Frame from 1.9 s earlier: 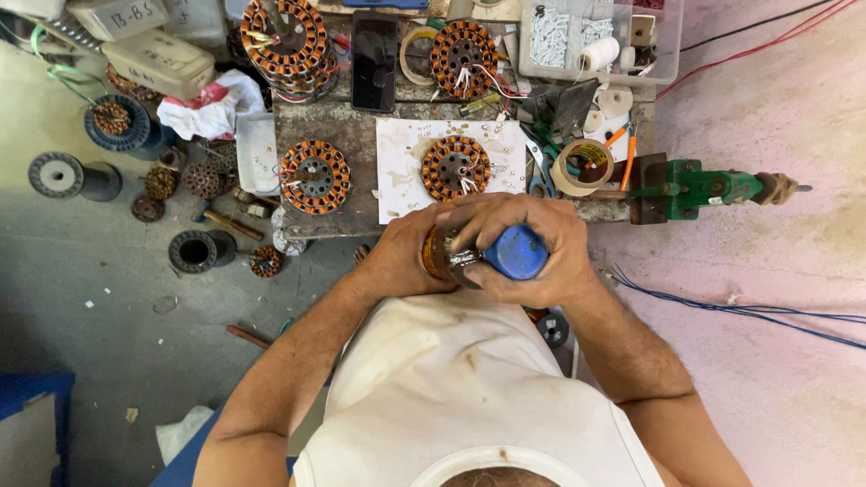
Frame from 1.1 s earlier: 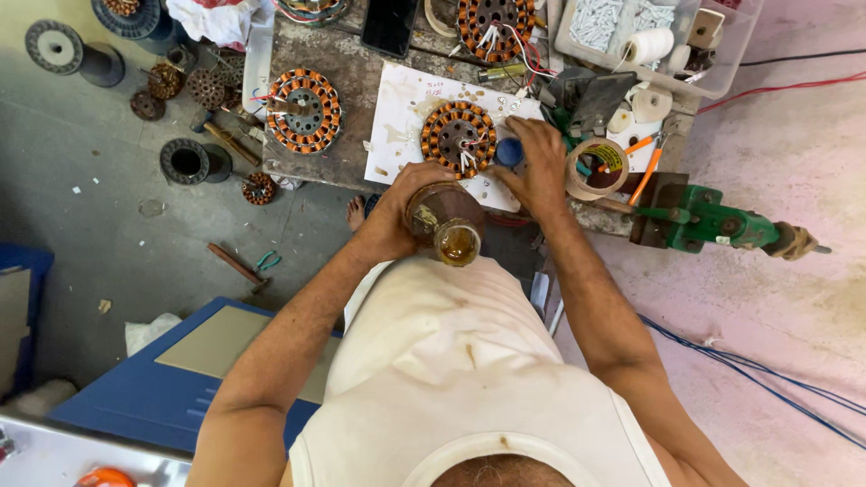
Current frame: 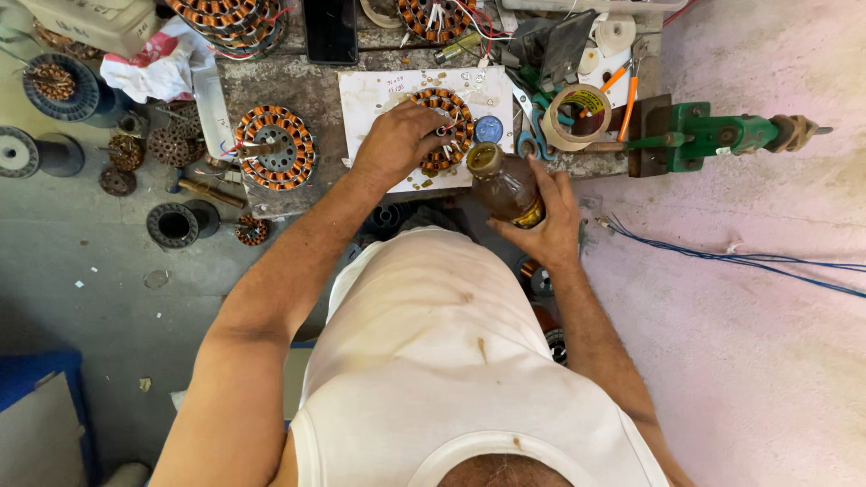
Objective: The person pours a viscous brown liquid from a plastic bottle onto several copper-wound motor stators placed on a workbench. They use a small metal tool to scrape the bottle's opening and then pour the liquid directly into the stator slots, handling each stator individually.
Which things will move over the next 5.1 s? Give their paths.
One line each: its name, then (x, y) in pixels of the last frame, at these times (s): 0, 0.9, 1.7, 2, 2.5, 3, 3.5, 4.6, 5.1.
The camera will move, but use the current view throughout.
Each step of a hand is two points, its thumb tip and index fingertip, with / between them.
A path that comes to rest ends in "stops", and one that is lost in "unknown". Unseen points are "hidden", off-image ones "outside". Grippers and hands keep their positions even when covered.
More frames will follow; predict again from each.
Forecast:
bottle of brown varnish: (506, 187) (472, 175) (466, 178) (469, 179) (470, 179) (469, 180) (469, 180) (475, 186) (460, 178)
copper-wound stator with white leads: (436, 129) (399, 143) (397, 149) (399, 150) (401, 152) (406, 152) (404, 152) (397, 151) (394, 153)
left hand: (446, 142)/(447, 122) (431, 155)/(431, 142) (432, 152)/(430, 138) (435, 154)/(434, 139) (436, 157)/(437, 141) (438, 157)/(439, 144) (439, 156)/(439, 141) (423, 156)/(425, 141) (424, 155)/(424, 139)
right hand: (491, 225)/(531, 156) (481, 212)/(491, 150) (479, 213)/(485, 153) (480, 217)/(487, 153) (479, 217)/(486, 153) (481, 216)/(485, 155) (479, 217)/(483, 155) (476, 225)/(496, 161) (470, 217)/(474, 151)

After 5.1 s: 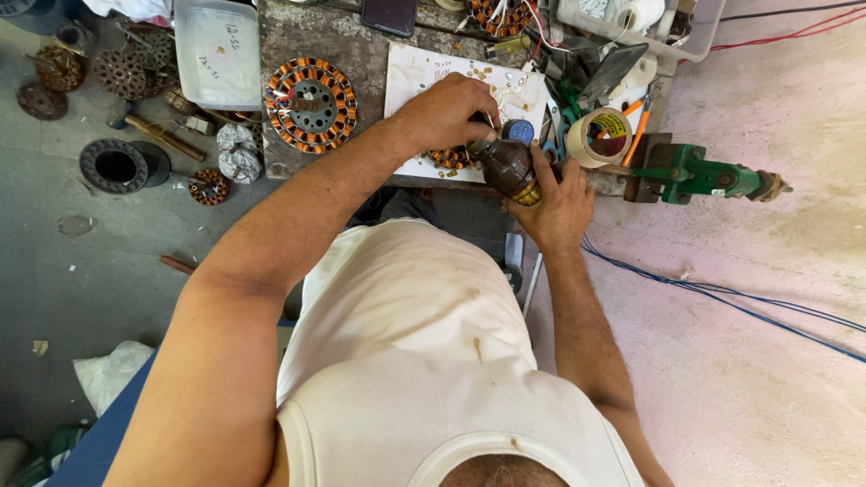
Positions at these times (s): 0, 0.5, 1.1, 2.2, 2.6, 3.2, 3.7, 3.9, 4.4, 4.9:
bottle of brown varnish: (507, 169) (510, 175) (507, 178) (517, 174) (516, 174) (516, 177) (554, 191) (565, 189) (584, 191) (570, 194)
left hand: (490, 141)/(492, 125) (492, 142)/(493, 127) (491, 143)/(493, 127) (487, 152)/(491, 131) (483, 150)/(486, 135) (482, 152)/(490, 140) (471, 153)/(471, 139) (493, 206)/(509, 165) (560, 226)/(583, 142) (569, 246)/(566, 172)
right hand: (506, 208)/(532, 146) (506, 212)/(536, 153) (513, 216)/(532, 155) (520, 210)/(541, 152) (518, 210)/(540, 151) (517, 211)/(540, 154) (511, 217)/(585, 170) (512, 215)/(606, 168) (532, 222)/(635, 167) (574, 250)/(622, 162)

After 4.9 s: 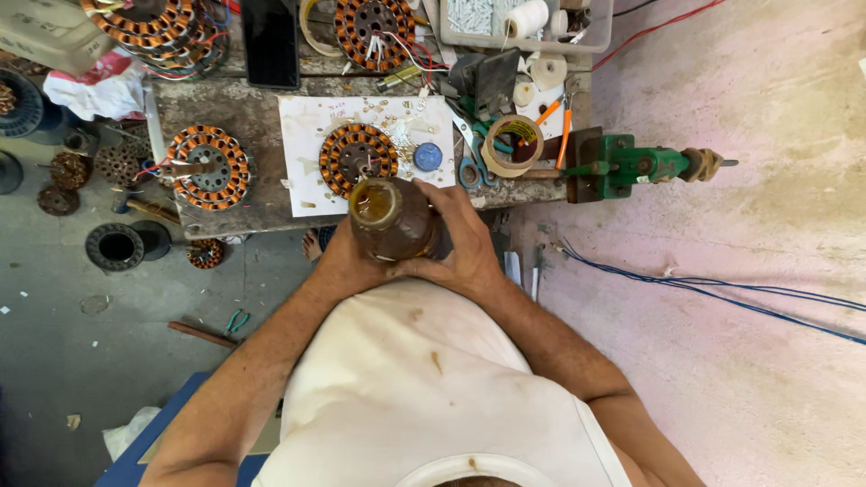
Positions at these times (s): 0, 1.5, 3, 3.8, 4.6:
bottle of brown varnish: (392, 221) (329, 257) (297, 271) (346, 256) (359, 259)
masking tape roll with red and yellow core: (513, 145) (550, 115) (526, 127) stops
dark metal stand with flat plate: (484, 81) (484, 81) (504, 71) (458, 102) (458, 102)
left hand: (419, 272)/(400, 199) (379, 297)/(332, 214) (353, 304)/(301, 222) (369, 317)/(335, 211) (373, 330)/(349, 217)
right hand: (396, 276)/(421, 183) (488, 146)/(497, 133) (508, 99)/(540, 41) (493, 123)/(492, 123) (496, 138)/(510, 125)

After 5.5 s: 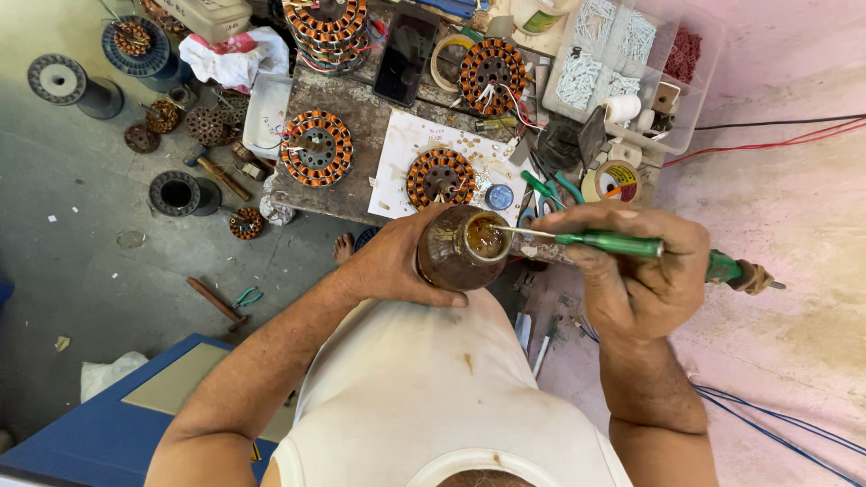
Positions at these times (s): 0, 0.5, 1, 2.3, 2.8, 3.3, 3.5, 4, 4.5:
bottle of brown varnish: (463, 248) (466, 249) (471, 251) (468, 242) (471, 240) (474, 241) (473, 243) (436, 222) (438, 219)
green-handled screwdriver: (585, 239) (556, 235) (552, 206) (556, 248) (559, 231) (619, 220) (589, 224) (508, 255) (499, 258)
left hand: (458, 306)/(463, 210) (459, 307)/(460, 210) (459, 307)/(464, 213) (458, 302)/(466, 208) (460, 301)/(470, 213) (461, 301)/(469, 209) (462, 300)/(469, 209) (445, 283)/(450, 210) (447, 283)/(455, 210)
right hand: (578, 241)/(628, 219) (541, 241)/(570, 206) (534, 221)/(563, 171) (548, 247)/(588, 248) (541, 231)/(593, 220) (626, 206)/(662, 213) (596, 211)/(631, 210) (509, 251)/(515, 245) (503, 258)/(506, 264)

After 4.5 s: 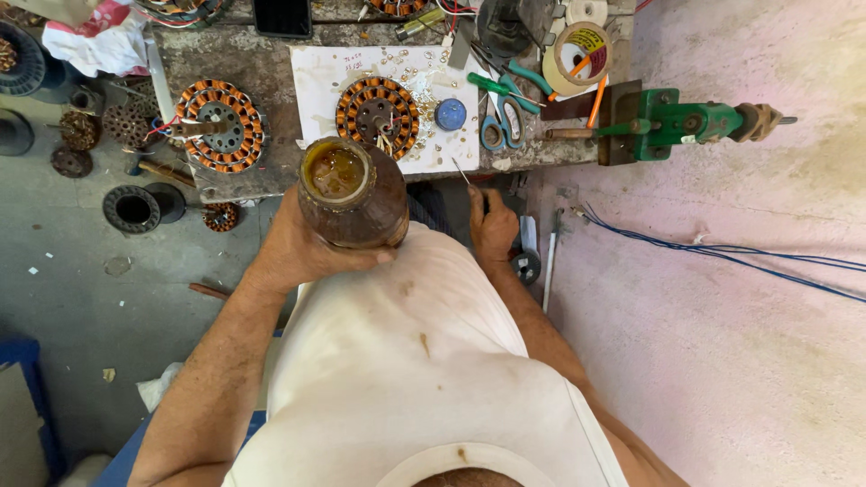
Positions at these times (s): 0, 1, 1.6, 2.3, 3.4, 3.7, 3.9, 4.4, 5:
bottle of brown varnish: (352, 195) (358, 193) (350, 195) (411, 199) (416, 193) stops
green-handled screwdriver: (471, 187) (480, 189) (499, 186) (493, 134) stops
copper-wound stator with white leads: (376, 116) (376, 116) (376, 116) (376, 116) (368, 136) (372, 142) (375, 143) stops
left hand: (386, 265)/(370, 175) (382, 265)/(373, 164) (376, 264)/(364, 165) (424, 265)/(397, 155) (352, 149)/(346, 128) (360, 155)/(363, 137) (363, 154)/(362, 139) (374, 161)/(376, 145) (373, 163)/(375, 145)
right hand: (471, 188)/(478, 193) (480, 194)/(488, 188) (499, 189)/(501, 190) (432, 257)/(450, 162) (418, 237)/(441, 161) (420, 234)/(438, 161) (425, 235)/(441, 163) (423, 232)/(434, 160) (424, 230)/(433, 159)

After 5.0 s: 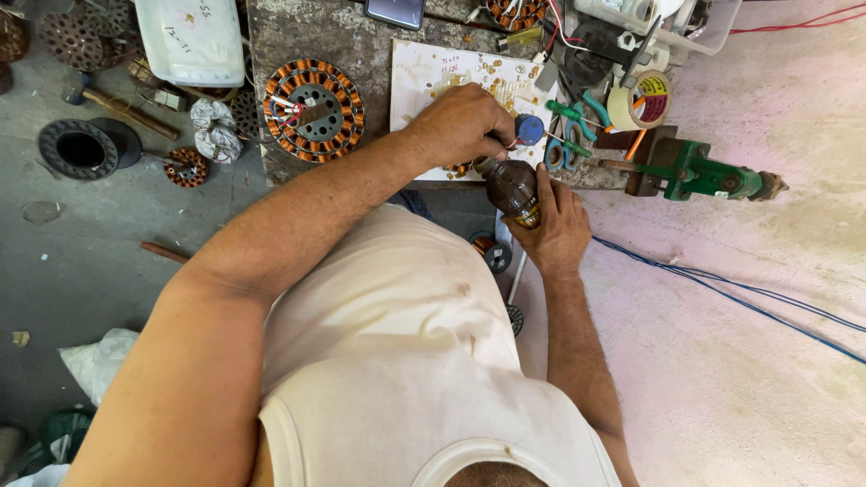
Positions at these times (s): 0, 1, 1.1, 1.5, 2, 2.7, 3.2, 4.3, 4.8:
right hand: (504, 225)/(543, 164) (509, 223)/(545, 164) (509, 222)/(547, 163) (510, 220)/(548, 162) (507, 222)/(552, 161) (519, 219)/(554, 158) stops

